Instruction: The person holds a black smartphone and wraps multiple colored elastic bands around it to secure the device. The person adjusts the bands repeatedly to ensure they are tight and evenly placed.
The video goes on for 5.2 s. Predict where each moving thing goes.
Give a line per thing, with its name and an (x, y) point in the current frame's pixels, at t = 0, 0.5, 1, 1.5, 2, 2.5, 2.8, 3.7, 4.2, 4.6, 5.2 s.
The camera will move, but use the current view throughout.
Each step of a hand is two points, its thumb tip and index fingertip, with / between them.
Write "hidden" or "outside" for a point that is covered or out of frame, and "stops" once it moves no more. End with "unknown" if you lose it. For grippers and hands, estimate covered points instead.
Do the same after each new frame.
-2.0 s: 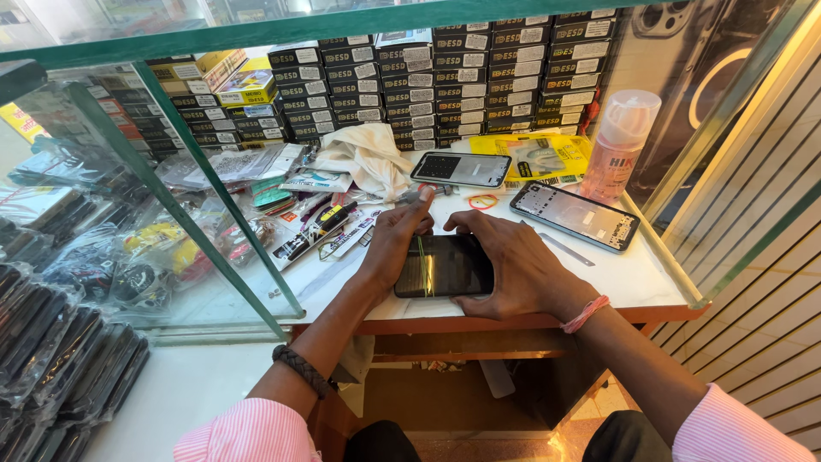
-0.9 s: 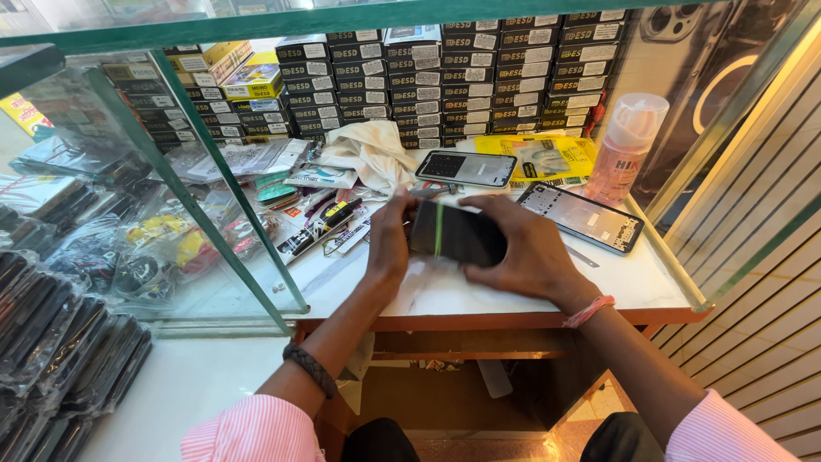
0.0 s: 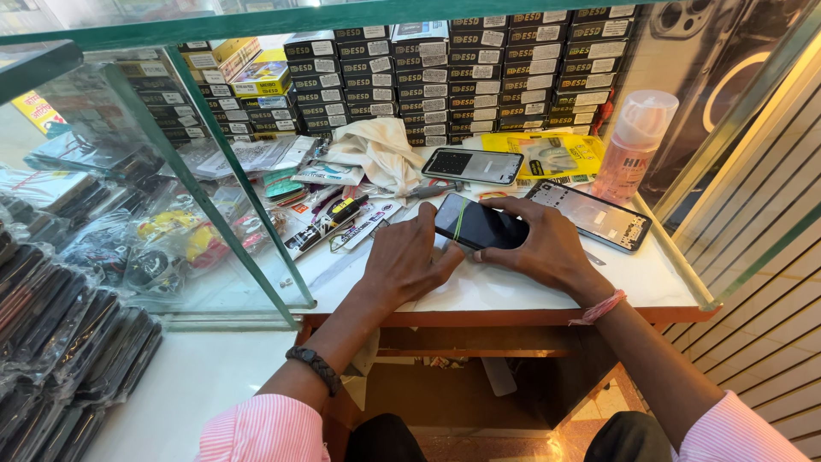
black smartphone: (482, 226) (481, 227) (482, 228) (484, 226) (481, 225) (460, 260) (461, 266) (488, 210) (487, 217) stops
green rubber band: (459, 221) (456, 222) (455, 222) (454, 217) (451, 216) (428, 259) (426, 266) (464, 198) (458, 205) stops
left hand: (457, 246)/(425, 232) (449, 244)/(423, 234) (449, 243)/(423, 236) (445, 238)/(425, 230) (438, 232)/(424, 230) (410, 180)/(425, 227) (420, 184)/(421, 234) (459, 232)/(446, 193) (454, 225)/(435, 223) stops
right hand: (479, 260)/(484, 203) (480, 261)/(483, 203) (480, 262)/(484, 204) (481, 261)/(484, 202) (478, 261)/(481, 200) (481, 297)/(447, 223) (482, 301)/(449, 231) (486, 243)/(497, 185) (486, 250)/(490, 191) stops

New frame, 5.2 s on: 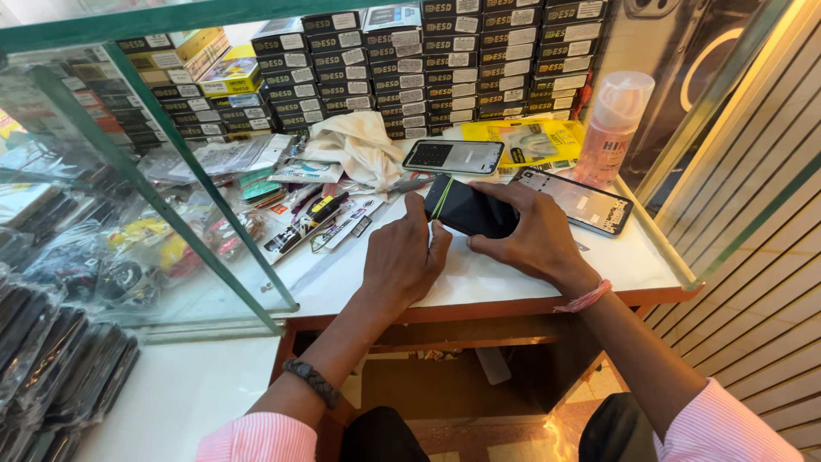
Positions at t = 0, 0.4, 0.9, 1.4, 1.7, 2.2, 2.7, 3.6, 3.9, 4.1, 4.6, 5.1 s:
black smartphone: (471, 210) (468, 208) (473, 208) (504, 164) (550, 168) (541, 171) (526, 165) (484, 202) (491, 206) (490, 208) (492, 210) (481, 209)
green rubber band: (441, 199) (438, 197) (443, 197) (491, 140) (563, 115) (545, 121) (522, 126) (456, 163) (466, 160) (467, 161) (468, 165) (459, 170)
red rubber band: (475, 188) (475, 188) (475, 188) (475, 188) (475, 188) (479, 190) (464, 201) (435, 175) (437, 157) (440, 157) (443, 165) (452, 179)
left hand: (439, 223)/(417, 214) (433, 221)/(415, 217) (439, 220)/(420, 212) (392, 190)/(393, 184) (419, 199)/(421, 190) (469, 198)/(466, 196) (462, 205)/(446, 195) (444, 187)/(441, 167) (451, 178)/(445, 161) (451, 180)/(445, 168) (451, 184)/(451, 173) (463, 186)/(463, 199)
right hand: (473, 244)/(474, 183) (472, 245)/(473, 186) (474, 244)/(475, 182) (504, 193)/(506, 160) (561, 161)/(536, 146) (544, 166)/(524, 160) (523, 173)/(507, 175) (463, 222)/(488, 163) (466, 221)/(487, 145) (467, 223)/(486, 146) (468, 222)/(488, 151) (458, 230)/(486, 170)

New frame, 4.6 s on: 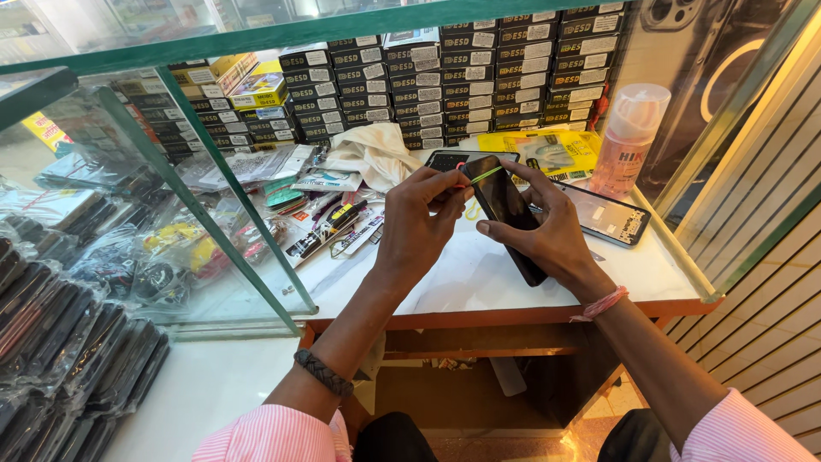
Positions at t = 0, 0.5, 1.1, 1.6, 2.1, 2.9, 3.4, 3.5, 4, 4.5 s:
black smartphone: (508, 218) (497, 218) (511, 201) (509, 209) (507, 217) (499, 227) (494, 235) (493, 237) (488, 229) (501, 222)
green rubber band: (485, 175) (476, 179) (483, 155) (475, 167) (473, 178) (461, 187) (463, 203) (462, 204) (455, 195) (471, 182)
red rubber band: (460, 175) (469, 188) (478, 202) (469, 215) (471, 215) hidden hidden hidden (436, 180) (438, 177)
left hand: (468, 192)/(468, 183) (479, 195)/(479, 208) (464, 199)/(465, 177) (463, 203)/(464, 199) (454, 207)/(441, 189) (458, 207)/(460, 200) (430, 186)/(449, 197) (439, 177)/(454, 192) (425, 174)/(438, 170) (452, 182)/(443, 170)
right hand: (484, 230)/(504, 161) (475, 237)/(502, 180) (522, 191)/(485, 198) (512, 201)/(484, 208) (499, 214)/(482, 209) (489, 237)/(477, 209) (490, 265)/(470, 205) (489, 269)/(467, 204) (477, 253)/(494, 181) (481, 238)/(490, 203)

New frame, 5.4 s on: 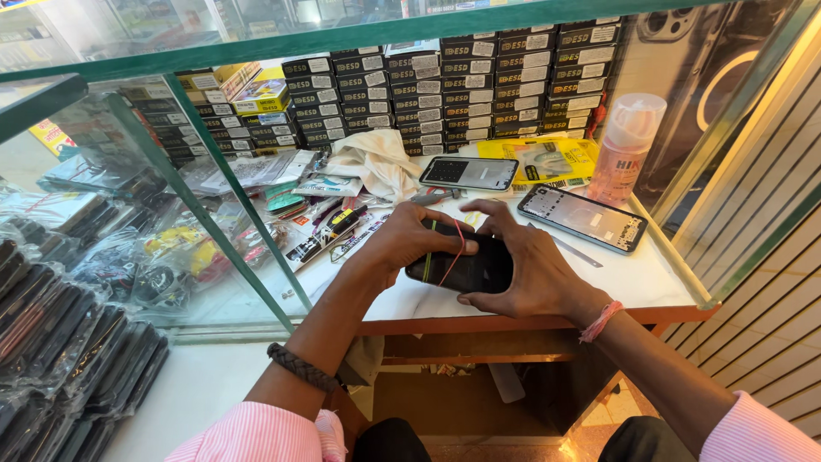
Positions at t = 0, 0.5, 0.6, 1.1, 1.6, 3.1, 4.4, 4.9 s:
black smartphone: (462, 262) (505, 220) (509, 218) (525, 210) (535, 201) (471, 228) (493, 225) (496, 228)
green rubber band: (427, 261) (484, 180) (488, 173) (503, 161) (527, 154) hidden (464, 179) (465, 186)
red rubber band: (455, 253) (494, 212) (494, 207) (491, 209) (504, 224) (463, 224) (481, 209) (485, 219)
left hand: (469, 251)/(465, 238) (468, 199)/(487, 221) (473, 202)/(488, 235) (475, 247)/(469, 247) (485, 210)/(497, 208) (469, 182)/(453, 203) (487, 222)/(479, 218) (478, 233)/(473, 230)
right hand: (465, 302)/(465, 210) (492, 241)/(500, 197) (495, 234)/(503, 197) (515, 202)/(516, 206) (531, 197)/(531, 204) (463, 265)/(482, 202) (506, 214)/(479, 195) (497, 199)/(488, 229)

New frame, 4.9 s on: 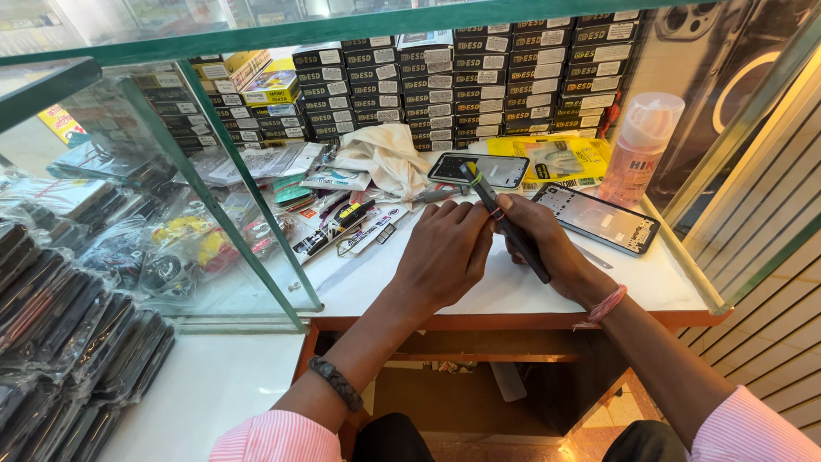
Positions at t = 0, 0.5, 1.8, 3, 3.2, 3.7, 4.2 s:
black smartphone: (507, 223) (512, 216) (542, 194) (481, 212) (477, 216) (466, 233) (466, 243)
green rubber band: (477, 180) (486, 170) (540, 149) hidden hidden hidden (433, 243)
red rubber band: (496, 214) (503, 210) (518, 197) (480, 219) (474, 223) (465, 230) (468, 241)
left hand: (490, 228)/(484, 224) (502, 223)/(496, 211) (501, 177)/(489, 154) (485, 163)/(462, 188) (476, 164)/(455, 199) (476, 183)/(454, 200) (473, 201)/(456, 213)
right hand: (509, 194)/(498, 225) (512, 194)/(507, 218) (514, 200)/(543, 186) (461, 250)/(499, 185) (481, 237)/(499, 182) (477, 250)/(489, 199) (474, 257)/(489, 203)

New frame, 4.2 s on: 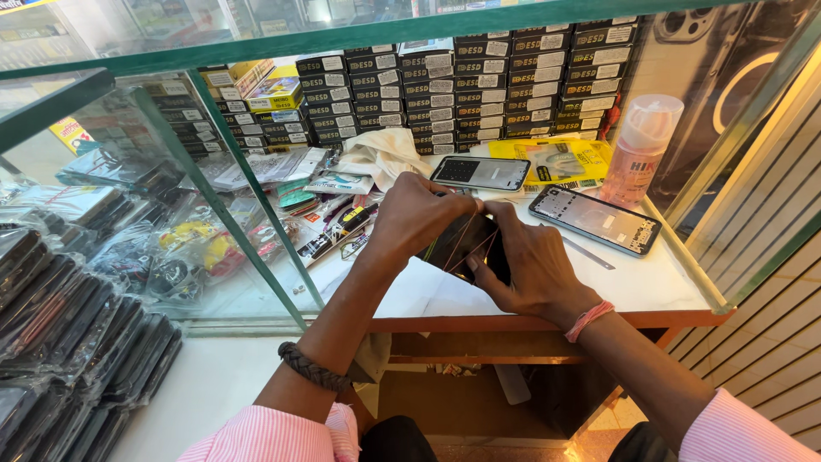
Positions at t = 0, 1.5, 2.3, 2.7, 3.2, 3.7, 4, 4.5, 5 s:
black smartphone: (464, 246) (495, 226) (496, 228) (498, 231) (498, 231) (488, 234) (481, 232) (462, 229) (469, 231)
green rubber band: (432, 246) (474, 188) (472, 191) stops
red rubber band: (467, 244) (492, 214) (491, 217) (491, 218) (492, 221) (483, 221) (475, 221) (462, 219) (468, 217)
left hand: (471, 205)/(455, 217) (481, 247)/(447, 175) (480, 246)/(446, 180) (484, 248)/(446, 179) (478, 242)/(446, 181) (467, 234)/(443, 182) (457, 232)/(435, 186) (442, 222)/(433, 189) (450, 222)/(441, 189)
right hand: (473, 259)/(487, 207) (502, 214)/(519, 199) (502, 217)/(514, 201) (503, 219)/(513, 203) (507, 219)/(515, 203) (504, 224)/(508, 204) (497, 223)/(506, 215) (494, 227)/(488, 208) (501, 221)/(496, 209)

